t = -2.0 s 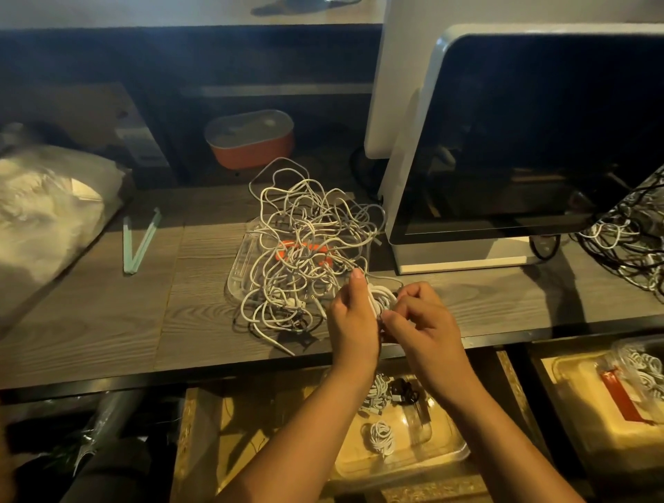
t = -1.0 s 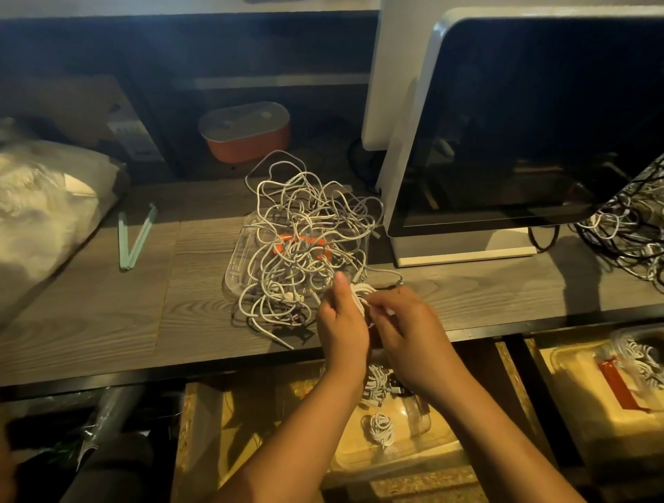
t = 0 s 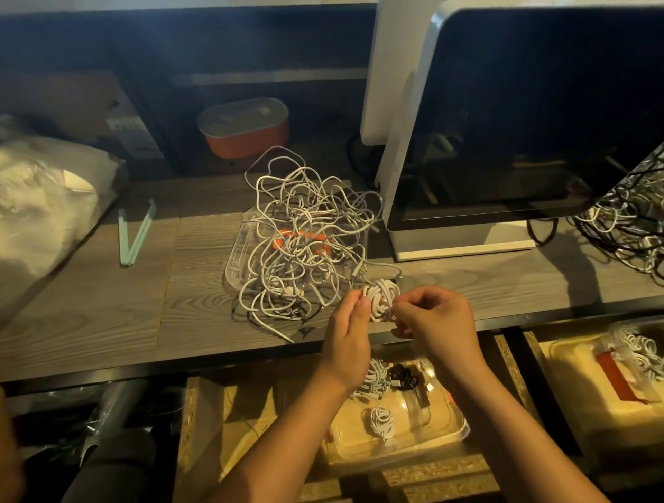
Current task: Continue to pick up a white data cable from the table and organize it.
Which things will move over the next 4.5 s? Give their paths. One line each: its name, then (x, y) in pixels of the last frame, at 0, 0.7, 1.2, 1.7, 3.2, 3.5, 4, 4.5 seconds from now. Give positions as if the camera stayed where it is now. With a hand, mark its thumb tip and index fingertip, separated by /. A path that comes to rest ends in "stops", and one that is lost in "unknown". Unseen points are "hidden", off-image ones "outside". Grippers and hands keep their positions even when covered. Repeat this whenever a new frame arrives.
white data cable: (381, 300) (385, 297) (392, 296) (389, 295) (357, 296) (358, 293) (351, 278) (361, 280)
left hand: (369, 291)/(389, 302) (377, 298)/(383, 286) (384, 298)/(392, 282) (381, 301)/(390, 282) (364, 295)/(371, 284) (372, 294)/(362, 284) (367, 259)/(356, 269) (386, 281)/(373, 265)
right hand: (391, 309)/(387, 310) (390, 305)/(398, 295) (385, 292)/(385, 291) (383, 293)/(387, 280) (369, 287)/(405, 279) (375, 278)/(402, 272) (359, 278)/(357, 288) (379, 276)/(369, 279)

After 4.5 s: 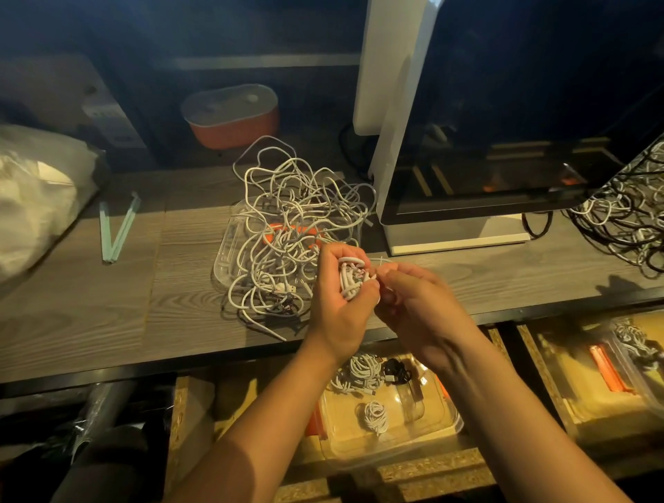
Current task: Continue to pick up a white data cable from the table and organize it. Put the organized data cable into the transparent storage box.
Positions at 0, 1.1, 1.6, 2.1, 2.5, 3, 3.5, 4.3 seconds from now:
white data cable: (354, 278) (356, 275) (358, 274) (364, 283) (385, 340) (374, 382) (361, 393) (341, 409)
left hand: (381, 279)/(366, 263) (336, 232)/(370, 242) (315, 234)/(340, 254) (331, 249)/(350, 269) (370, 339)/(375, 338) (363, 369)/(365, 369) (361, 360)/(363, 350) (303, 308)/(307, 268)
right hand: (373, 273)/(362, 277) (347, 297)/(346, 247) (352, 294)/(358, 255) (359, 305)/(374, 270) (382, 366)/(389, 334) (371, 400)/(379, 373) (384, 374)/(384, 354) (336, 304)/(332, 306)

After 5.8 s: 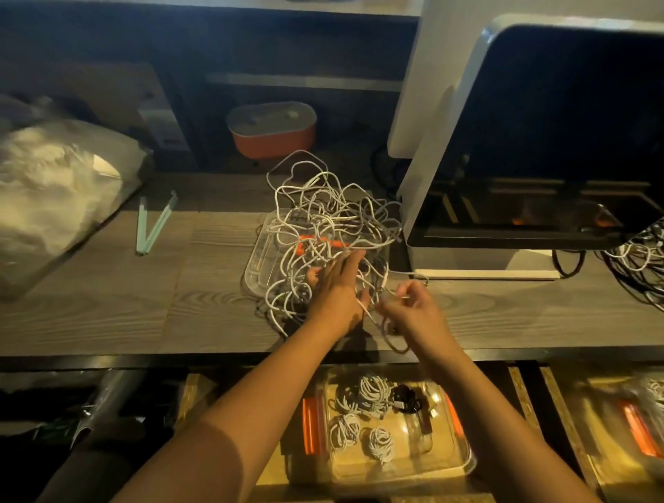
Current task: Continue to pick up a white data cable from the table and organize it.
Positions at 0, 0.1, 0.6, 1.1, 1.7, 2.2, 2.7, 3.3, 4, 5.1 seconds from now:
white data cable: (386, 327) (371, 323) (440, 306) (429, 307) (428, 310) (380, 316) (440, 283) (409, 297) (427, 295) (407, 293)
left hand: (366, 284)/(362, 246) (365, 290)/(368, 254) (365, 279)/(353, 251) (355, 288)/(355, 260) (354, 284)/(353, 278) (371, 283)/(383, 251) (373, 281)/(374, 265) (369, 283)/(375, 271) (397, 285)/(389, 294) (402, 269)/(405, 253)
right hand: (368, 304)/(380, 302) (362, 332)/(365, 331) (422, 271)/(421, 280) (426, 269)/(409, 266) (424, 281)/(409, 286) (371, 318)/(379, 292) (439, 246)/(424, 255) (399, 282)/(392, 296) (449, 296)/(454, 299) (405, 347)/(402, 337)

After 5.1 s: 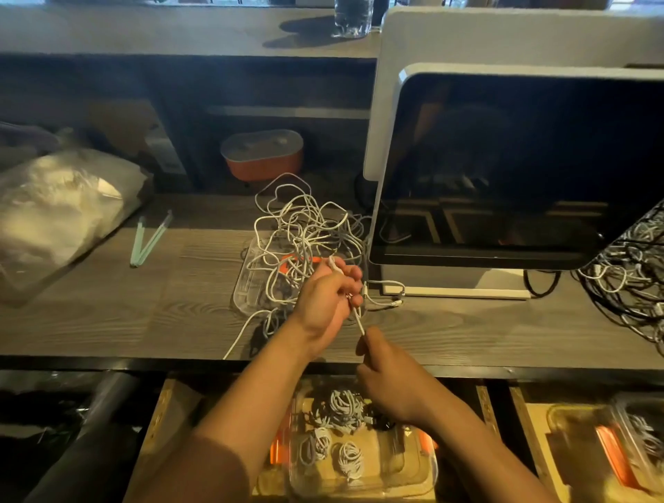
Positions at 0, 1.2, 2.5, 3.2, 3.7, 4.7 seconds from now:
white data cable: (353, 306) (345, 305) (346, 308) (375, 325) (370, 298) (389, 293)
left hand: (349, 283)/(347, 268) (346, 255)/(360, 246) (355, 287)/(371, 276) (366, 282)/(349, 292) (372, 284)/(388, 284) (369, 328)/(349, 288)
right hand: (350, 357)/(349, 347) (339, 336)/(334, 352) (370, 301)/(369, 321) (364, 315)/(358, 320) (395, 286)/(395, 314) (399, 283)/(394, 284)

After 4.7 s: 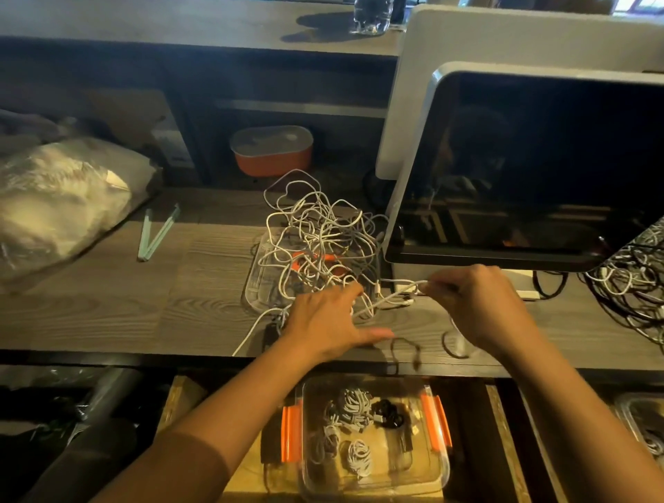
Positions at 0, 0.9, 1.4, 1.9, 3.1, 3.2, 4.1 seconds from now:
white data cable: (410, 291) (370, 335) (381, 324) (373, 314) (384, 314) (389, 314) (357, 317)
left hand: (389, 326)/(366, 285) (367, 278)/(363, 269) (358, 329)/(377, 325) (371, 277)/(389, 270) (380, 279)/(386, 302) (378, 282)/(386, 309) (326, 282)/(355, 304)
right hand: (422, 281)/(415, 282) (370, 337)/(365, 341) (405, 317)/(399, 321) (342, 351)/(339, 347) (389, 312)/(379, 310) (385, 313)/(377, 314) (343, 348)/(346, 329)

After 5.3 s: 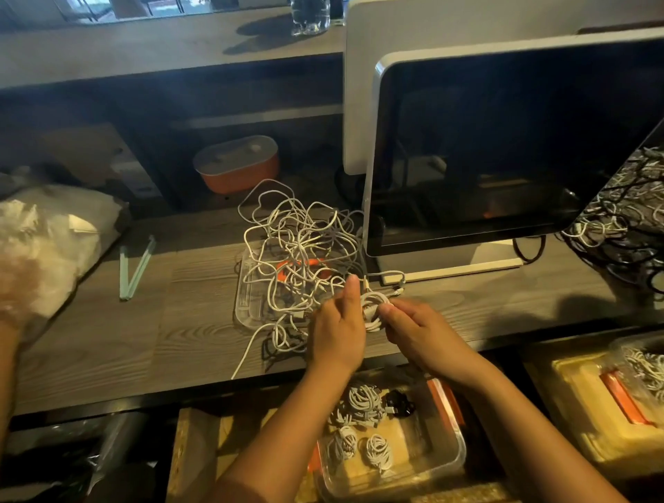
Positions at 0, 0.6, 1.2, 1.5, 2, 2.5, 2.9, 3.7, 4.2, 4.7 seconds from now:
white data cable: (373, 311) (352, 293) (401, 340) (409, 339) (354, 317) (390, 338) (409, 359) (359, 315) (347, 297) (363, 303)
left hand: (356, 278)/(366, 318) (320, 277)/(350, 292) (372, 304)/(390, 347) (381, 290)/(396, 341) (336, 282)/(338, 319) (366, 294)/(372, 338) (387, 314)/(395, 360) (372, 314)/(391, 321) (360, 301)/(360, 319) (349, 287)/(374, 303)
right hand: (375, 300)/(369, 326) (353, 328)/(346, 339) (391, 320)/(395, 323) (382, 312)/(387, 314) (355, 358)/(350, 359) (400, 333)/(377, 328) (391, 306)/(395, 329) (369, 322)/(366, 323) (374, 303)/(387, 313) (364, 312)/(375, 323)

